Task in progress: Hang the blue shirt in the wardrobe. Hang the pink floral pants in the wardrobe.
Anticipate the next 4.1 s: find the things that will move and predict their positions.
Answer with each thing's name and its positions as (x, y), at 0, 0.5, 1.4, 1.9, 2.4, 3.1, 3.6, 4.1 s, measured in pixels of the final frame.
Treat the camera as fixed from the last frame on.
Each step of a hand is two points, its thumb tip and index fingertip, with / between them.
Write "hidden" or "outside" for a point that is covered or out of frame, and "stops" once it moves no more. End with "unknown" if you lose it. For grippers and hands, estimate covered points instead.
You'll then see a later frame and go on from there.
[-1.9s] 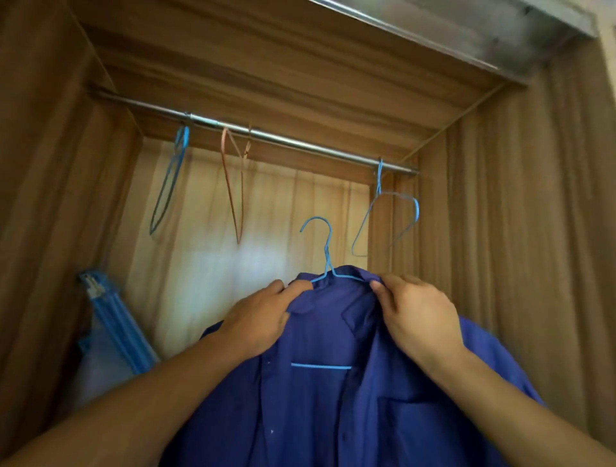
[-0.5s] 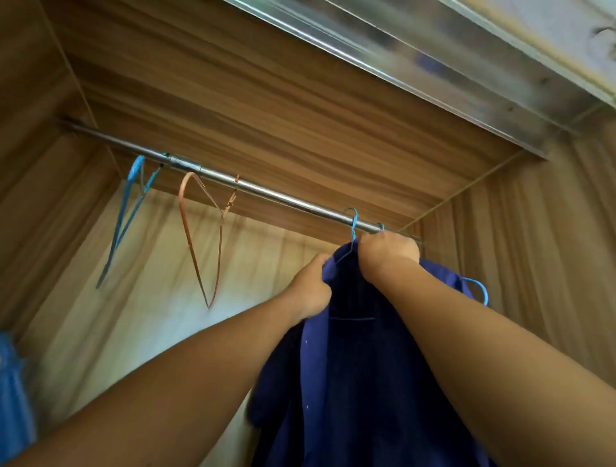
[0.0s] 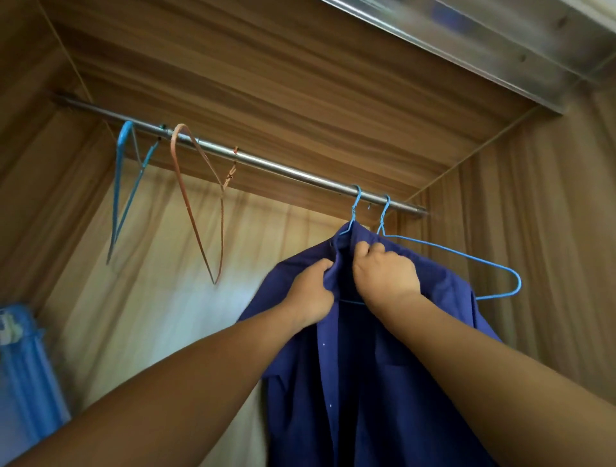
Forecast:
blue short-sleeved shirt: (371, 371) (337, 377) outside outside outside hidden hidden hidden
left hand: (325, 293)/(335, 284) (315, 317)/(326, 296) outside unknown
right hand: (367, 261)/(366, 254) (341, 290)/(345, 279) outside unknown

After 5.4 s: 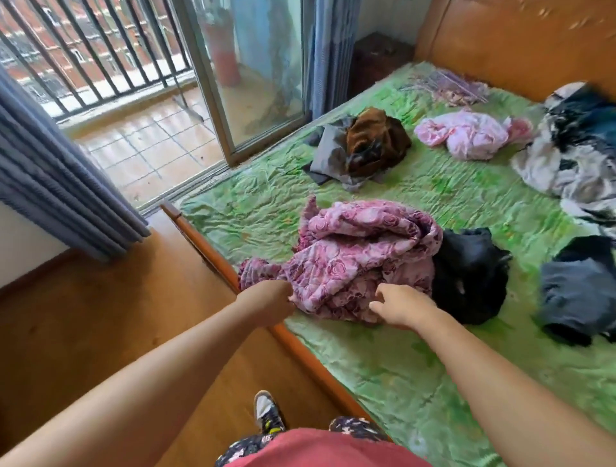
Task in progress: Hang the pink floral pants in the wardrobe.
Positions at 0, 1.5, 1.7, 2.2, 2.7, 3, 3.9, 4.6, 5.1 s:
pink floral pants: (366, 246) (375, 249) (374, 240) (369, 230) (377, 175) (403, 101) outside hidden hidden
left hand: (289, 303)/(284, 305) (342, 236)/(331, 232) (352, 227)/(349, 221) (359, 215)/(366, 198) (390, 68)/(406, 55) outside unknown
right hand: (370, 302)/(379, 301) (386, 272)/(388, 266) (387, 252)/(392, 253) (417, 212)/(415, 203) (533, 132)/(568, 116) outside unknown

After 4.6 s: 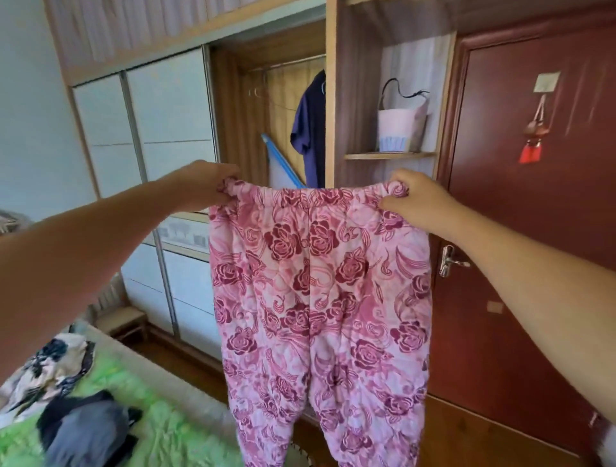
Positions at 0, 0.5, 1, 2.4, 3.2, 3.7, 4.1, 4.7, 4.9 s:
pink floral pants: (321, 323) (336, 252) (317, 240) (268, 193) (273, 200) (275, 218) (277, 228) (276, 209) (276, 209)
left hand: (232, 201)/(233, 185) (281, 196)/(278, 192) (268, 202)/(272, 196) (251, 165)/(257, 157) (261, 172)/(265, 168) (272, 201)/(272, 195) (274, 216)/(274, 209) (270, 146)/(271, 145) (269, 130)/(269, 128)
right hand: (380, 201)/(387, 194) (365, 188)/(368, 183) (326, 197)/(329, 194) (297, 163)/(297, 160) (307, 173)/(309, 169) (302, 202)/(302, 201) (296, 214)/(299, 213) (282, 146)/(289, 144) (280, 127)/(287, 125)

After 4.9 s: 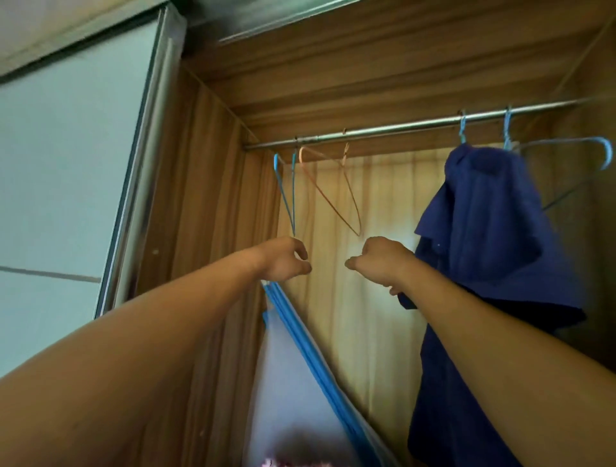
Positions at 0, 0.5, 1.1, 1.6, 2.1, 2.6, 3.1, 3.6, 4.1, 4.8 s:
pink floral pants: (294, 463) (294, 463) (294, 463) (294, 463) (294, 463) (294, 463) outside outside outside outside
orange wire hanger: (337, 183) (330, 148) (345, 294) (354, 372) (337, 379) (352, 331) (331, 350) (337, 350) (339, 359) (302, 398)
left hand: (310, 266)/(306, 259) (283, 247)/(303, 225) (305, 276)/(311, 257) (310, 358)/(319, 331) (315, 325)/(303, 317) (314, 333)/(321, 317) (302, 348)/(306, 357) (304, 346)/(310, 354) (314, 350)/(317, 364) (291, 408)/(301, 409)
right hand: (350, 261)/(364, 258) (322, 167)/(315, 147) (362, 211)/(359, 208) (389, 262)/(386, 260) (367, 351)/(375, 362) (355, 421)/(352, 428) (363, 459)/outside (372, 439)/(372, 450) (390, 402)/(374, 404) (419, 389)/(406, 382)

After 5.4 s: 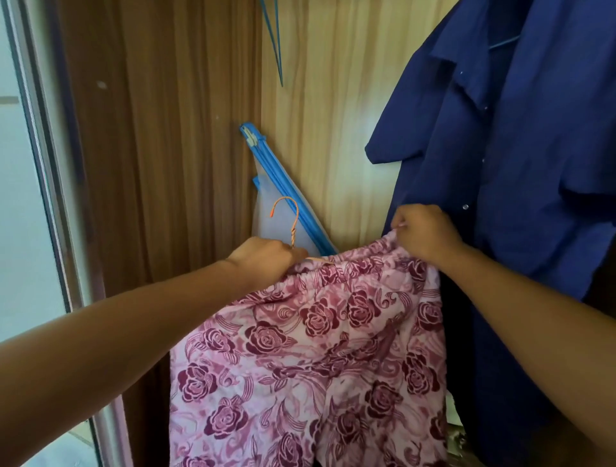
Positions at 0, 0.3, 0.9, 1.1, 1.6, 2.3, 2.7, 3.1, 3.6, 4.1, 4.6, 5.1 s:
pink floral pants: (313, 366) (310, 365) (295, 356) (295, 356) (299, 350) (304, 354) (302, 339) (311, 250) (320, 164) (324, 122) (323, 97) (320, 130)
orange wire hanger: (294, 250) (303, 241) (282, 230) (280, 231) (268, 235) (315, 226) (312, 209) (340, 85) (375, 15) outside outside outside
left hand: (281, 259)/(299, 252) (289, 250)/(304, 241) (280, 234)/(290, 237) (274, 238)/(290, 237) (261, 254)/(280, 251) (267, 249)/(260, 218) (265, 254)/(242, 241) (286, 121)/(267, 97) (308, 6)/outside outside outside outside
right hand: (409, 228)/(397, 232) (372, 244)/(360, 241) (372, 257)/(375, 255) (367, 248)/(365, 249) (401, 208)/(406, 225) (384, 258)/(378, 242) (378, 245)/(367, 228) (400, 133)/(394, 119) (421, 87)/(424, 83) (418, 48)/(419, 49) (416, 15)/(423, 10) (395, 41)/(399, 53)

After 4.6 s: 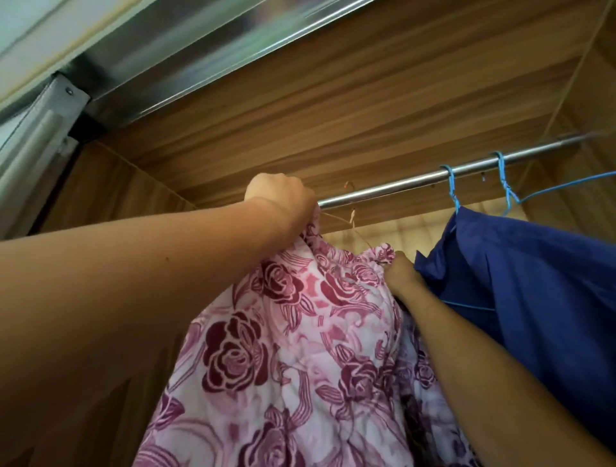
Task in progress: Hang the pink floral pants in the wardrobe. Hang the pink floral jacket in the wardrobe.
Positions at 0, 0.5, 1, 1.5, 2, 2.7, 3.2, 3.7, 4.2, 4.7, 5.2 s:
pink floral pants: (303, 361) (301, 407) outside outside outside outside outside hidden hidden hidden hidden
orange wire hanger: (351, 224) (340, 239) (347, 252) (347, 252) hidden hidden hidden hidden hidden hidden hidden
left hand: (305, 213)/(301, 208) (293, 239)/(276, 227) (299, 352)/(263, 285) outside unknown
right hand: (388, 270)/(393, 264) (374, 292)/(381, 300) (394, 333)/(394, 325) outside unknown

